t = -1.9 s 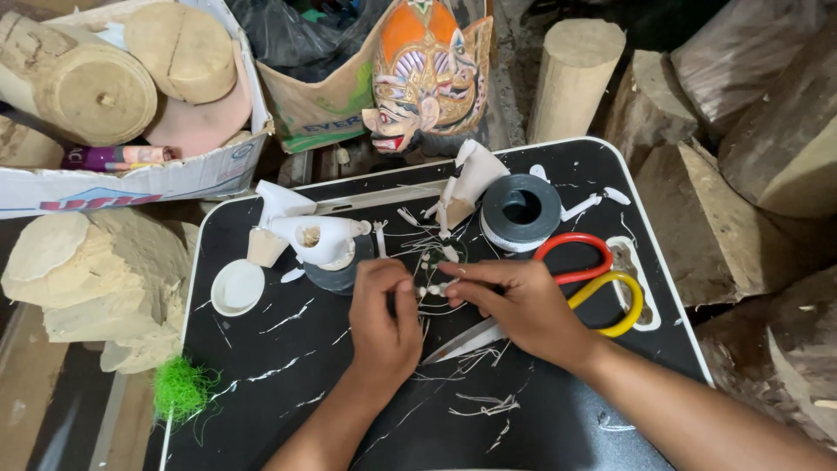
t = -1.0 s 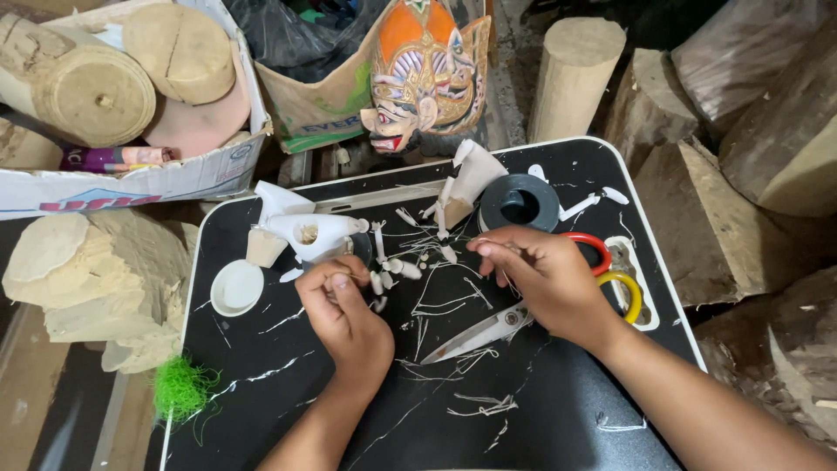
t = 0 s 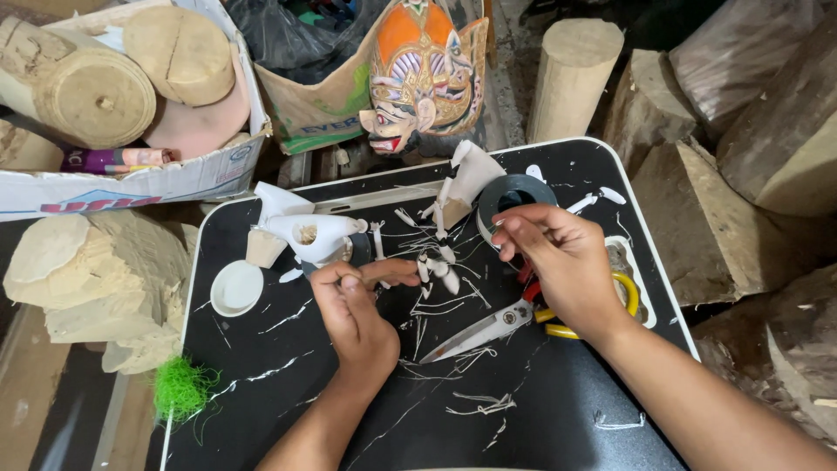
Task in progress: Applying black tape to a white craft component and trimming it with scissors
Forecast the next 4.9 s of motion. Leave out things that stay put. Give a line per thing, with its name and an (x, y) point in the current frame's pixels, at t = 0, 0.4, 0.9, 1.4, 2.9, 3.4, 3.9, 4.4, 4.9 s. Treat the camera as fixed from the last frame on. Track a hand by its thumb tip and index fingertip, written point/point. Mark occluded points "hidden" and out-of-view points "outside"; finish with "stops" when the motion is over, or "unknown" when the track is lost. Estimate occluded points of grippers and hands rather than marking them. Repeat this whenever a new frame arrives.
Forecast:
small white jointed puppet arm pieces on string: (435, 271) (430, 282) (438, 291) (444, 314) (442, 290) (415, 284) (408, 285) (417, 281) (452, 272)
left hand: (344, 281)/(360, 279) (333, 288)/(353, 287) (344, 273)/(362, 274) (391, 293)/(381, 265) (427, 283)/(430, 281) (363, 276)/(373, 276) (361, 281)/(370, 282) (387, 270)/(391, 278) (403, 270)/(410, 286)
right hand: (510, 218)/(497, 217) (501, 230)/(489, 227) (492, 238)/(480, 237) (479, 290)/(461, 250) (501, 267)/(464, 251) (498, 265)/(471, 250) (498, 257)/(478, 247) (503, 272)/(475, 269) (490, 277)/(487, 283)

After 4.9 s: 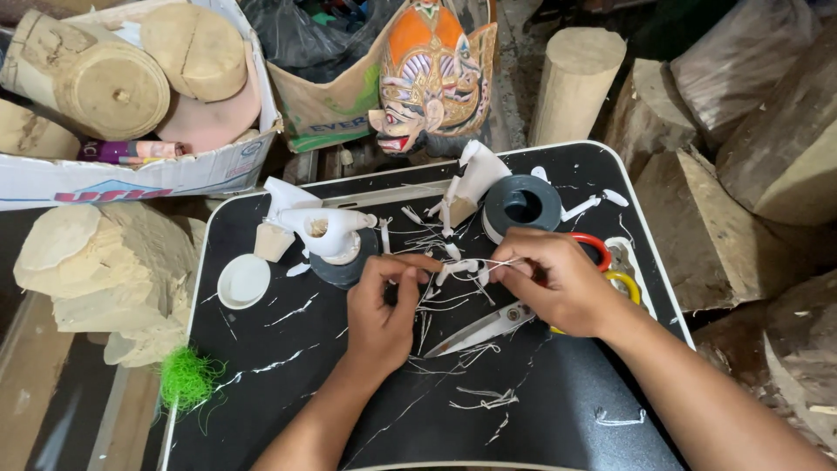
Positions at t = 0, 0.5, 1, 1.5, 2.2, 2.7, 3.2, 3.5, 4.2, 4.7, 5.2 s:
small white jointed puppet arm pieces on string: (459, 268) (458, 285) (472, 286) (477, 288) (478, 287) (484, 270) (486, 267) (483, 272) (481, 273) (481, 274) (481, 280)
left hand: (412, 265)/(418, 280) (423, 272)/(430, 284) (436, 279)/(442, 287) (428, 280)/(433, 291) (428, 279)/(430, 285) (439, 281)/(439, 282) (435, 274)/(436, 271) (440, 279)/(435, 278) (436, 275)/(428, 275) (453, 288)/(448, 275) (473, 300)/(472, 289)
right hand: (496, 273)/(493, 279) (467, 312)/(448, 244) (460, 309)/(458, 291) (458, 305)/(458, 289) (458, 301)/(461, 286) (469, 279)/(465, 269) (475, 265)/(473, 254) (477, 279)/(473, 267) (473, 277)/(473, 264) stops

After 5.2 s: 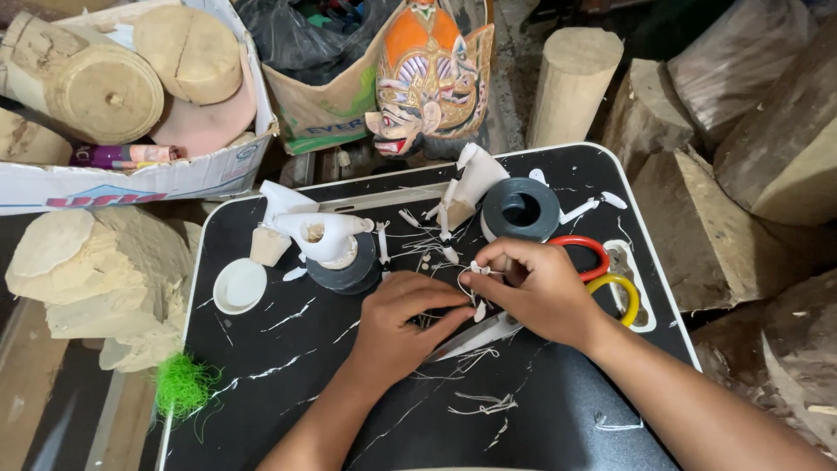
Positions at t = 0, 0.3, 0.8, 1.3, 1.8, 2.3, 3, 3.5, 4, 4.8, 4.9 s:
small white jointed puppet arm pieces on string: (480, 284) (479, 286) (476, 293) (475, 295) (479, 287) (480, 285) (477, 279) (477, 278) (466, 302) (454, 308) (455, 308)
left hand: (473, 304)/(471, 294) (464, 299)/(465, 294) (465, 300)/(467, 291) (455, 290)/(458, 290) (443, 283)/(451, 268) (446, 294)/(450, 289) (396, 297)/(395, 294) (438, 290)/(456, 277) (458, 296)/(451, 280) (459, 295)/(452, 281) (464, 296)/(449, 271)
right hand: (468, 282)/(473, 273) (468, 284)/(473, 276) (468, 287)/(474, 279) (469, 287)/(472, 277) (470, 290)/(470, 278) (469, 286)/(470, 275) (481, 265)/(482, 260) (474, 276)/(478, 265) (462, 305)/(462, 291) (457, 316)/(449, 286) (455, 311)/(448, 290)

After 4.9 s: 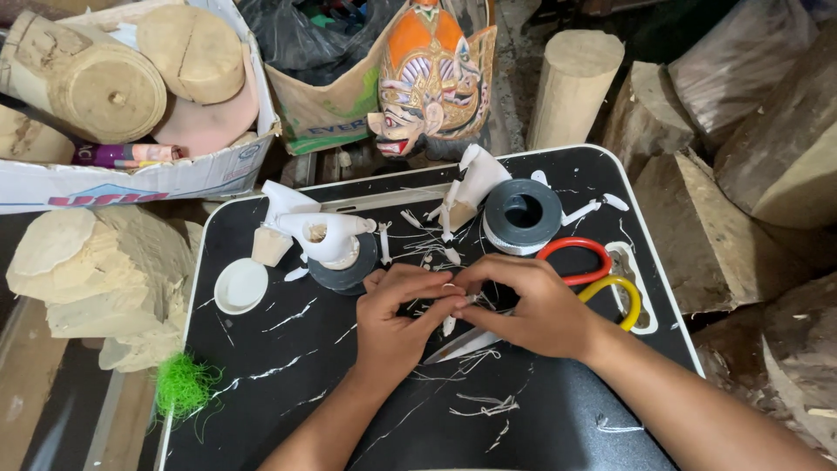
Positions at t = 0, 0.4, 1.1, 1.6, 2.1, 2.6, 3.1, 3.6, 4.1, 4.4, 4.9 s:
left hand: (465, 297)/(451, 272) (456, 294)/(434, 262) (469, 302)/(450, 279) (465, 289)/(462, 291) (460, 296)/(470, 289) (456, 288)/(459, 284) (453, 288)/(448, 286) (453, 287)/(456, 282) stops
right hand: (456, 312)/(450, 291) (461, 305)/(462, 290) (461, 302)/(457, 293) (466, 291)/(462, 284) (466, 292)/(463, 289) (461, 305)/(460, 313) (461, 294)/(456, 293) (469, 292)/(464, 276) (464, 290)/(465, 280) (464, 292)/(466, 283) (466, 288)/(466, 287)

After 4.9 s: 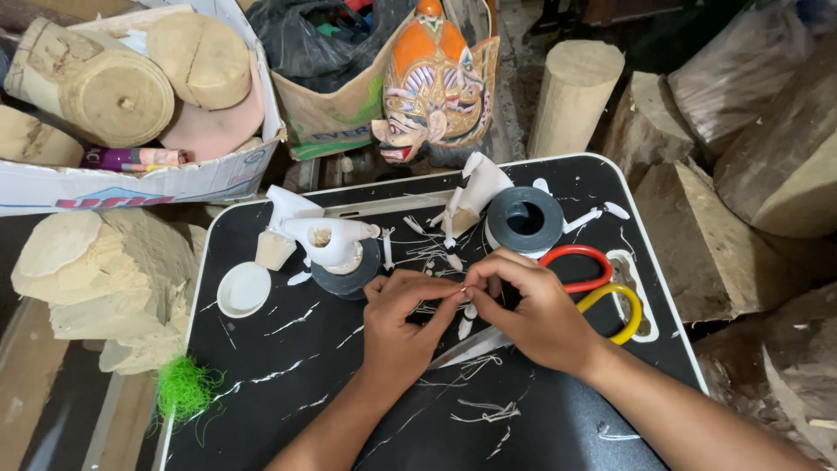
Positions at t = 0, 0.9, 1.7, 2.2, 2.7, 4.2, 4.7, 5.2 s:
right hand: (468, 293)/(468, 292) (468, 285)/(461, 287) (469, 289)/(461, 287) (461, 290)/(462, 284) (469, 284)/(465, 279) (481, 285)/(476, 287) (470, 295)/(477, 275) (456, 301)/(453, 292)

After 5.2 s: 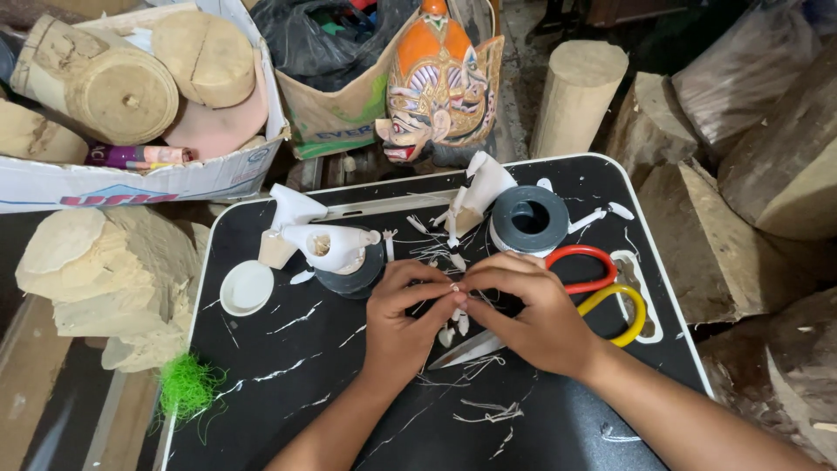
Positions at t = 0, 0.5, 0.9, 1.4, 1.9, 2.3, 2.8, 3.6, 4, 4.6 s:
small white jointed puppet arm pieces on string: (458, 318) (466, 313) (481, 309) (482, 309) (483, 308) (483, 309) (487, 303) (482, 308) stops
left hand: (463, 292)/(459, 287) (457, 292)/(457, 285) (461, 302)/(455, 299) (458, 299)/(459, 300) (468, 306)/(460, 292) (456, 297)/(457, 296) (475, 317)/(464, 293) (456, 296)/(451, 300) (454, 294)/(451, 292) (446, 292)/(446, 292)
right hand: (460, 300)/(457, 291) (469, 297)/(464, 298) (473, 293)/(480, 297) (477, 292)/(482, 295) (475, 291)/(483, 296) (475, 291)/(481, 296) (477, 292)/(483, 299) (480, 285)/(485, 288) stops

